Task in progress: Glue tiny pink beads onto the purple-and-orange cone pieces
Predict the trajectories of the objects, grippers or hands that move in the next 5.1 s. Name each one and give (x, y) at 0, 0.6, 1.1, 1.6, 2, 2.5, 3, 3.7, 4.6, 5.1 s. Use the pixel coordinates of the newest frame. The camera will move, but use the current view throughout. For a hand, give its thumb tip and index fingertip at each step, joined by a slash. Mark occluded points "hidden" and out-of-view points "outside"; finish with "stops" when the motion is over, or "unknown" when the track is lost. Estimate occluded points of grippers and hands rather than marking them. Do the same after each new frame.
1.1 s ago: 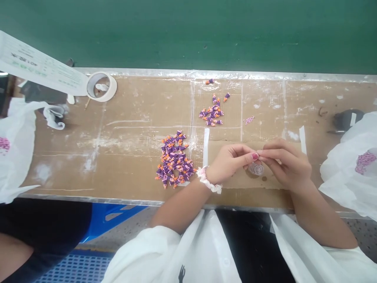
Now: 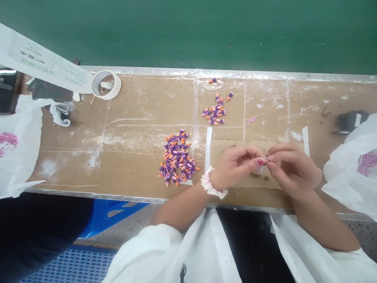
purple-and-orange cone piece: hidden hidden hidden hidden hidden (215, 137) (220, 136) hidden hidden (260, 164)
left hand: (264, 162)/(262, 164) (266, 165)/(262, 169) (260, 154)/(257, 156) (175, 131)/(172, 132) (180, 132)/(180, 138) (185, 119)/(186, 125) (211, 134)/(218, 135) (212, 136)/(217, 136) (258, 148)/(249, 151) (265, 156)/(258, 162)
right hand: (265, 164)/(267, 163) (266, 163)/(270, 168) (276, 162)/(281, 168) (267, 164)/(270, 168) (267, 163)/(271, 168) (265, 166)/(272, 171) (265, 163)/(268, 167) (264, 167)/(271, 173) (270, 163)/(274, 169) (268, 164)/(268, 172)

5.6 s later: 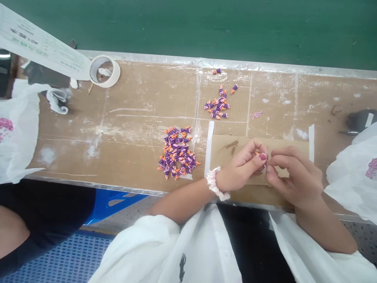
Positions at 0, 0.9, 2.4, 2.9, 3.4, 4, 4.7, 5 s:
purple-and-orange cone piece: (262, 156) (251, 159) hidden hidden hidden hidden hidden hidden
left hand: (273, 155)/(262, 159) (260, 161)/(256, 159) (264, 151)/(261, 146) (273, 154)/(265, 158) (266, 155)/(267, 159) (264, 153)/(266, 150) (238, 128)/(243, 128) (206, 119)/(211, 117)
right hand: (269, 163)/(268, 171) (274, 156)/(277, 161) (272, 132)/(272, 136) (268, 153)/(269, 153) (266, 157)/(268, 159) (274, 158)/(277, 162) (265, 163)/(269, 170) (270, 165)/(273, 169)

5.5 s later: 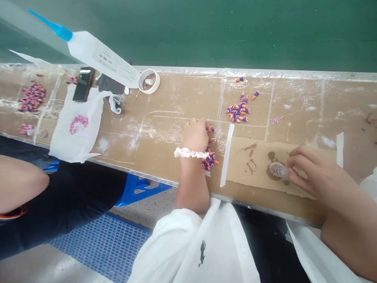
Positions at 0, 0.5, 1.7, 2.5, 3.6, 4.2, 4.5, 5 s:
left hand: (201, 134)/(207, 132) (272, 134)/(261, 139) (293, 166)/(284, 167) (291, 163)/(287, 160) (254, 126)/(254, 124) (265, 137)/(265, 133) (290, 157)/(287, 159) (293, 155)/(284, 160)
right hand: (289, 167)/(291, 171) (307, 172)/(314, 176) (287, 173)/(291, 178) (291, 171)/(296, 171) (272, 138)/(271, 126) (288, 133)/(286, 137) (292, 152)/(292, 156) (287, 159)/(287, 159)

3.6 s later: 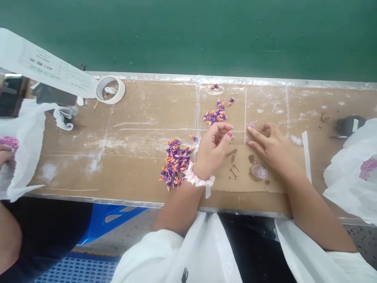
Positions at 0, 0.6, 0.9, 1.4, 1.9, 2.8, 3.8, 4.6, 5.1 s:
purple-and-orange cone piece: (194, 138) (194, 138) (194, 138) (194, 138) (194, 138) (191, 138) (233, 140) (262, 170) (262, 168)
left hand: (232, 134)/(232, 131) (243, 143)/(243, 139) (267, 161)/(265, 162) (268, 160)/(262, 164) (265, 163)/(263, 166) (198, 137)/(191, 149) (244, 139)/(241, 143) (268, 162)/(258, 163) (268, 164)/(260, 164)
right hand: (250, 142)/(249, 130) (264, 135)/(262, 140) (268, 156)/(268, 159) (265, 163)/(264, 163) (267, 163)/(271, 169) (273, 171)/(277, 176) (266, 174)/(270, 182) (268, 169)/(272, 177) (267, 169)/(271, 176)

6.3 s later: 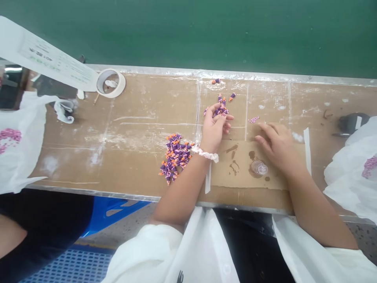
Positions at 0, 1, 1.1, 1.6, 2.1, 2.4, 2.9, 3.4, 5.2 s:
tiny pink bead: hidden hidden hidden (263, 150) (263, 155) (263, 156) (262, 160) (265, 161) hidden
left hand: (225, 115)/(221, 106) (240, 132)/(239, 128) (244, 134)/(244, 132) (267, 152)/(262, 155) (267, 157)/(260, 159) (263, 160)/(258, 160) (259, 162)/(256, 166) (261, 162)/(258, 165) (203, 136)/(204, 139)
right hand: (258, 137)/(256, 125) (259, 132)/(256, 134) (259, 132)/(257, 137) (266, 150)/(268, 153) (265, 158)/(264, 159) (263, 160)/(264, 161) (263, 161)/(265, 166) (266, 161)/(270, 167) (268, 169)/(271, 174)

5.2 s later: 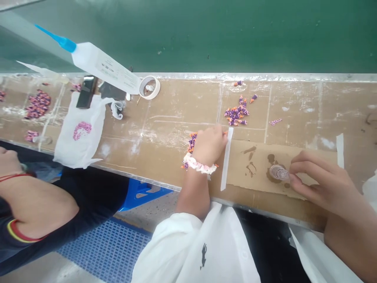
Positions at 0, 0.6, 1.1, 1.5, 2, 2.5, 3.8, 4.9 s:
purple-and-orange cone piece: hidden hidden hidden (278, 165) (286, 171) (281, 166) hidden hidden
left hand: (222, 135)/(222, 138) (289, 169)/(299, 166) (297, 178)/(298, 170) (289, 161)/(280, 160) (292, 165)/(281, 166) (291, 169)/(283, 169) (250, 125)/(244, 118) (293, 159)/(280, 163)

